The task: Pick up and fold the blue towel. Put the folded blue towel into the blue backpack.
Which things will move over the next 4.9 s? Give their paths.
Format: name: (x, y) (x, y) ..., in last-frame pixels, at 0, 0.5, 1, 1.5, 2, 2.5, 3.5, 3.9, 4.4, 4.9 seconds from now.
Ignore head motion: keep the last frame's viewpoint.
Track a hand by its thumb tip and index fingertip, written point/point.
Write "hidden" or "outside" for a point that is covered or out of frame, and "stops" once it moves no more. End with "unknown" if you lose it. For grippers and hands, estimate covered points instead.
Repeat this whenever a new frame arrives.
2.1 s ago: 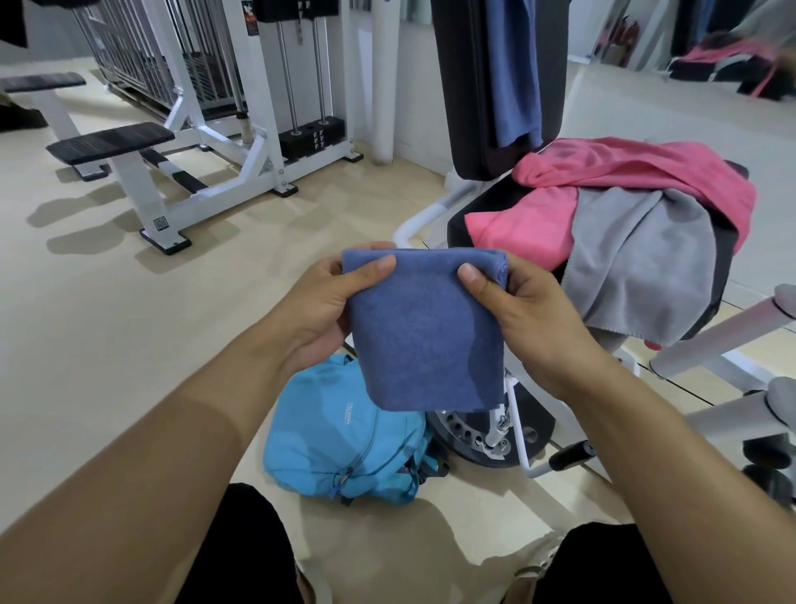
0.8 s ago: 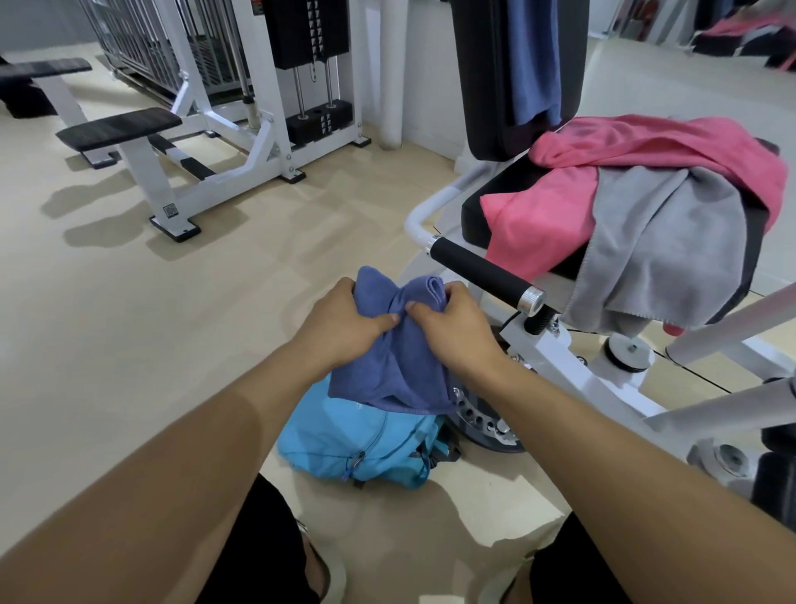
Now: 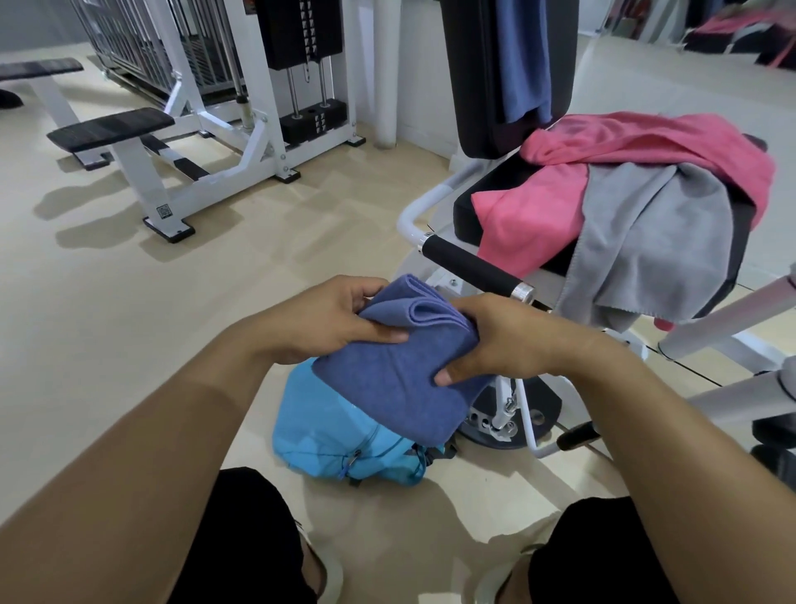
blue towel: (404, 359) (389, 332) (369, 318) (388, 338) (400, 357) (393, 353) (464, 420) (451, 414) (400, 406) (364, 403)
turquoise blue backpack: (354, 430) (354, 430) (354, 430) (354, 430) (354, 430) (354, 430) (357, 402) (357, 399) (350, 402) (335, 407)
left hand: (401, 335)/(413, 310) (363, 313)/(376, 303) (351, 327)/(367, 327) (371, 303)/(391, 312) (402, 306)/(403, 307) (377, 281)/(372, 308) (437, 445)/(431, 417) (387, 415)/(391, 402) (339, 359)/(319, 374) (325, 383)/(328, 366)
right hand: (434, 380)/(427, 337) (422, 323)/(428, 292) (382, 350)/(376, 323) (388, 348)/(404, 297) (373, 354)/(373, 289) (390, 333)/(388, 319) (468, 409)/(471, 399) (458, 401)/(458, 397) (409, 402)/(411, 391) (375, 396)/(373, 386)

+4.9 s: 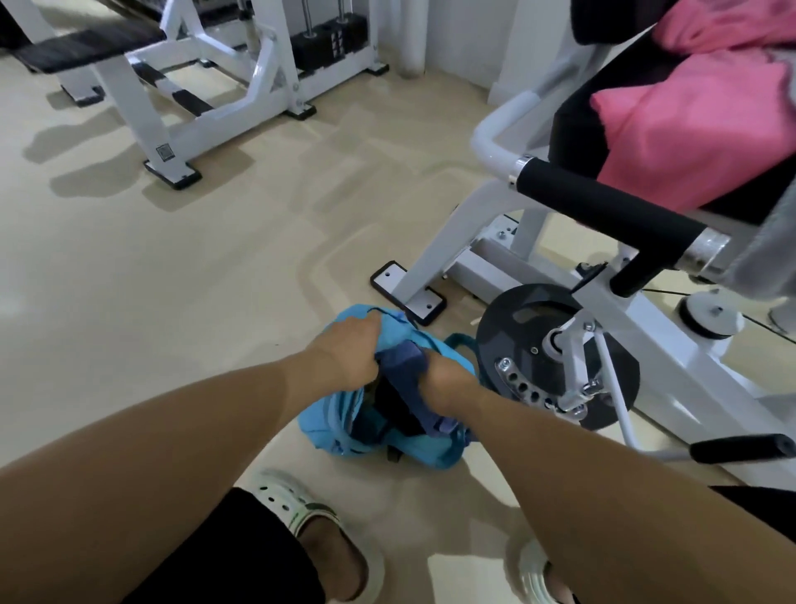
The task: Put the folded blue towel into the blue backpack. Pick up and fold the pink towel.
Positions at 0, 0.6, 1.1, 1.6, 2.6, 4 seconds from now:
blue towel: (409, 380) (407, 369) (398, 372) (389, 375) (399, 382) hidden
turquoise blue backpack: (383, 392) (389, 382) (396, 381) (398, 382) (392, 389) (467, 440)
left hand: (365, 358)/(367, 337) (340, 368)/(357, 339) (344, 371)/(366, 318) (332, 372)/(348, 314) (343, 356)/(355, 316) (766, 137)/outside
right hand: (423, 372)/(418, 359) (408, 377)/(433, 354) (403, 377)/(408, 364) (394, 384)/(409, 369) (423, 362)/(433, 354) outside

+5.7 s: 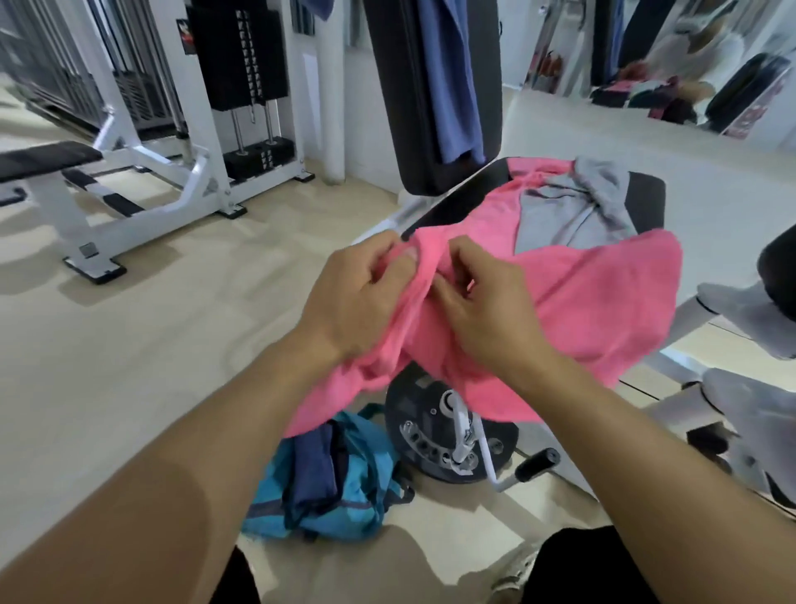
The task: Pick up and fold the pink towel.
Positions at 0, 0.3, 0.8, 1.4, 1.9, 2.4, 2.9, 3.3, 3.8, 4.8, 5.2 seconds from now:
pink towel: (522, 318) (491, 344) (470, 355) (325, 399) (354, 394) (370, 376) (342, 374) (369, 383) (352, 364) (350, 393) (351, 417)
left hand: (413, 252)/(405, 280) (405, 363)/(386, 308) (321, 318)/(322, 321) (243, 293)/(223, 328) (282, 288)/(284, 340) (383, 357)/(351, 331) (312, 314)/(316, 313) (338, 340)/(348, 313) (337, 294)/(355, 282) (341, 312)/(365, 319) (340, 315)/(349, 331)
right hand: (435, 249)/(453, 253) (399, 325)/(425, 323) (333, 380)/(355, 347) (360, 346)/(382, 348) (342, 349)/(353, 357) (363, 322)/(373, 317) (343, 376)/(341, 365) (381, 322)/(391, 300) (365, 354)/(366, 312) (357, 357)/(349, 338) (360, 338)/(360, 345)

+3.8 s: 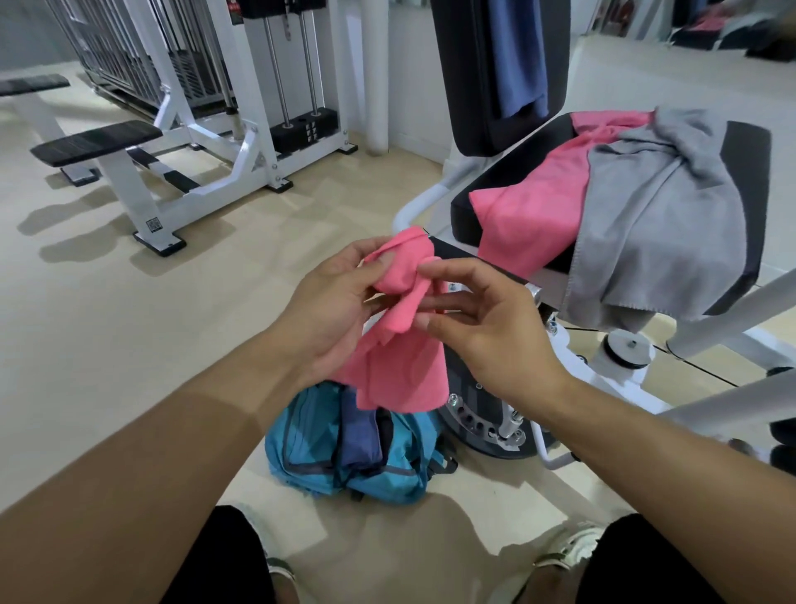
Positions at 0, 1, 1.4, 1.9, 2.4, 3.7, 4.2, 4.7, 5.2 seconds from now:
pink towel: (400, 334) (398, 364) (399, 388) (426, 395) (415, 397) (334, 369) (337, 356) (369, 375) (355, 392)
left hand: (390, 258)/(408, 246) (393, 278)/(418, 286) (392, 281)/(401, 298) (402, 294)/(420, 304) (413, 304)/(426, 315) (250, 251)/(266, 257) (230, 262)/(243, 265) (263, 287)/(274, 296) (267, 281)/(277, 289)
right hand: (419, 321)/(421, 276) (411, 324)/(402, 304) (414, 304)/(414, 311) (417, 295)/(417, 308) (422, 299)/(432, 310) (385, 385)/(419, 382) (414, 338)/(451, 338) (433, 361)/(464, 357) (443, 356)/(450, 374)

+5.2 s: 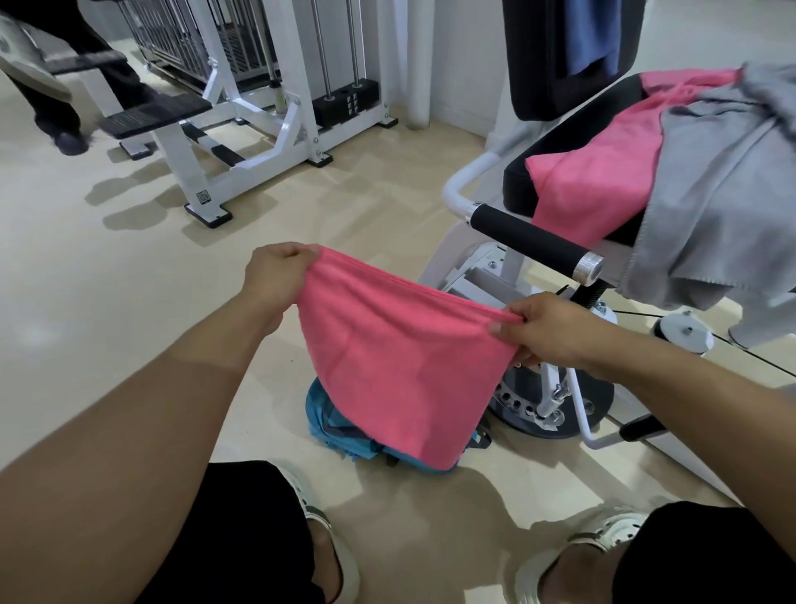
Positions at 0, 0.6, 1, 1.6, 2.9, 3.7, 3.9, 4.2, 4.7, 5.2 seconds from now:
pink towel: (400, 357) (422, 357) (445, 364) (452, 370) (439, 363) (390, 385) (414, 389) (439, 428) (407, 381) (511, 411)
left hand: (317, 247)/(326, 255) (418, 267)/(424, 279) (444, 278)/(450, 288) (461, 285)/(460, 297) (400, 284)/(393, 306) (389, 348)/(410, 329) (399, 340)/(430, 323) (403, 336)/(439, 318) (318, 304)/(359, 299) (441, 396)/(445, 356)
right hand: (491, 327)/(497, 345) (445, 331)/(430, 318) (454, 295)/(461, 294) (460, 289)/(475, 298) (461, 334)/(486, 327) (452, 405)/(438, 375) (435, 397)/(430, 339) (425, 419)/(438, 394) (481, 417)/(484, 407) (447, 363)/(449, 346)

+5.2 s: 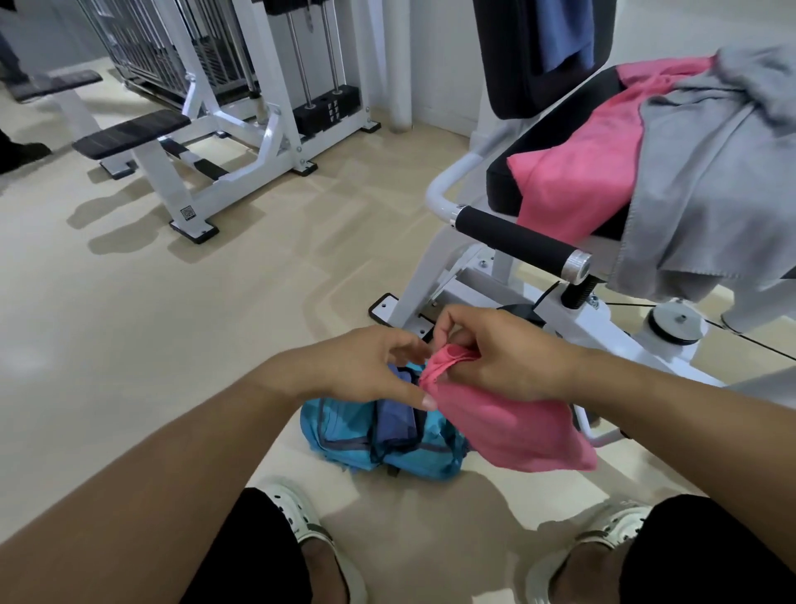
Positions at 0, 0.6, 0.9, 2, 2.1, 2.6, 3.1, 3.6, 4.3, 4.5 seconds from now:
pink towel: (507, 417) (439, 394) (459, 402) (430, 368) (426, 365) (450, 397) (439, 402) (444, 393) (443, 409) (415, 401)
left hand: (436, 406)/(438, 363) (436, 360)/(447, 339) (428, 316)/(447, 318) (427, 318)/(431, 307) (424, 318)/(427, 308) (434, 327)/(442, 323) (441, 335)/(449, 342) (432, 327)/(438, 337) (441, 370)/(430, 346) (418, 362)/(411, 345)
right hand: (439, 371)/(441, 354) (442, 351)/(457, 329) (446, 329)/(455, 309) (450, 326)/(448, 319) (446, 338)/(442, 331) (443, 353)/(440, 329) (441, 366)/(451, 349) (443, 352)/(458, 339) (436, 348)/(445, 342) (445, 389)/(445, 367)

